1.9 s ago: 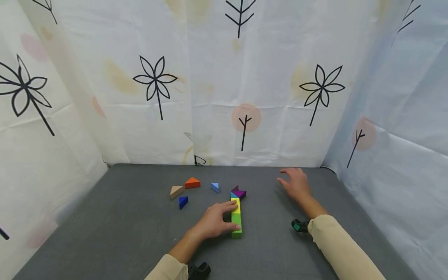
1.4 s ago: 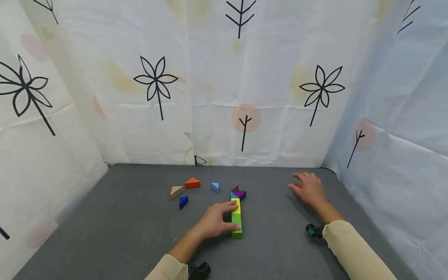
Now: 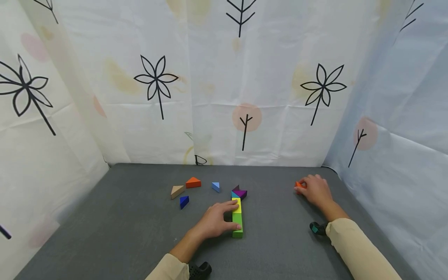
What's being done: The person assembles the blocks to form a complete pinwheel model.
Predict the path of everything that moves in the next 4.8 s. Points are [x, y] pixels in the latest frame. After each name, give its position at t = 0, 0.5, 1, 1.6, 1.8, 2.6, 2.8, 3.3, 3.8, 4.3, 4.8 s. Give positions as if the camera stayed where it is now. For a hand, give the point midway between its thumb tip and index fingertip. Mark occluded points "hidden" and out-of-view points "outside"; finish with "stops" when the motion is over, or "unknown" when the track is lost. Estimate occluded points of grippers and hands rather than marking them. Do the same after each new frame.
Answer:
orange triangular block: [299, 185] [290, 178] [276, 175] [259, 176] [256, 176] [251, 186] [250, 186] [250, 187] [252, 185] stops
right hand: [298, 187] [288, 181] [275, 177] [259, 177] [254, 176] [246, 178] [247, 180] [248, 185] [251, 185] [255, 184] [255, 185]

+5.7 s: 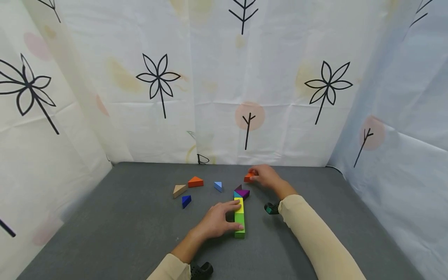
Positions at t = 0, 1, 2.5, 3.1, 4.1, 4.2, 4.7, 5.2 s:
orange triangular block: [249, 177] [242, 179] [236, 184] stops
right hand: [248, 177] [244, 176] [238, 181] [242, 179] [242, 206] [240, 209] [238, 214] unknown

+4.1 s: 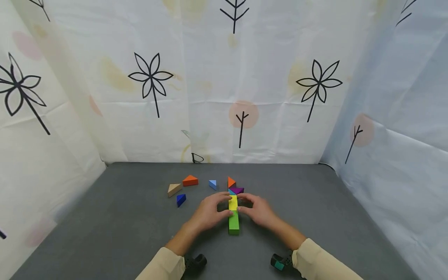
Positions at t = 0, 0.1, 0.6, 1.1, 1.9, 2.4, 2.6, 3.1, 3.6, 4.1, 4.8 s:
light blue triangular block: [213, 184] [213, 184] [213, 184] [213, 185] [215, 185] [222, 187] [222, 187] stops
left hand: [232, 206] [230, 203] [219, 191] [215, 187] [215, 186] [222, 188] [222, 188] [222, 186] stops

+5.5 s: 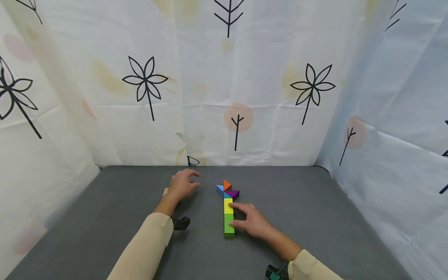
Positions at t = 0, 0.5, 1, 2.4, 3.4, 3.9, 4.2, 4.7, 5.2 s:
red-orange triangular block: [186, 184] [187, 184] [187, 184] [207, 183] [216, 190] stops
left hand: [198, 181] [189, 182] [186, 183] [208, 184] [216, 190] [217, 189] unknown

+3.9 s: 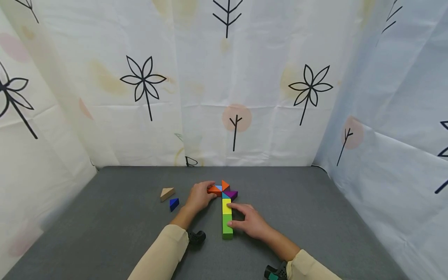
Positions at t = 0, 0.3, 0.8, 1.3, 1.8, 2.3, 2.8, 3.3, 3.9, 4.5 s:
dark blue triangular block: [174, 204] [174, 204] [174, 204] [174, 204] [174, 204] [174, 204] [174, 204] [174, 202] [186, 196] [204, 190]

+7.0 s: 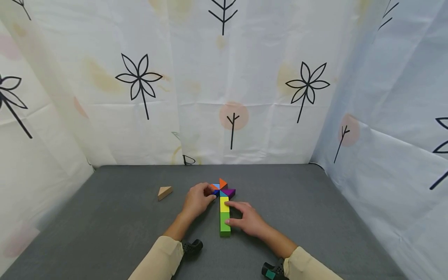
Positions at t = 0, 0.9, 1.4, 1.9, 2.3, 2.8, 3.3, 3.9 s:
natural wood triangular block: [164, 191] [164, 191] [164, 191] [164, 191] [165, 190] [175, 192] [191, 194] [204, 199]
left hand: [213, 195] [191, 185] [178, 188] [164, 187] [164, 190] [174, 191] [191, 194] [204, 198]

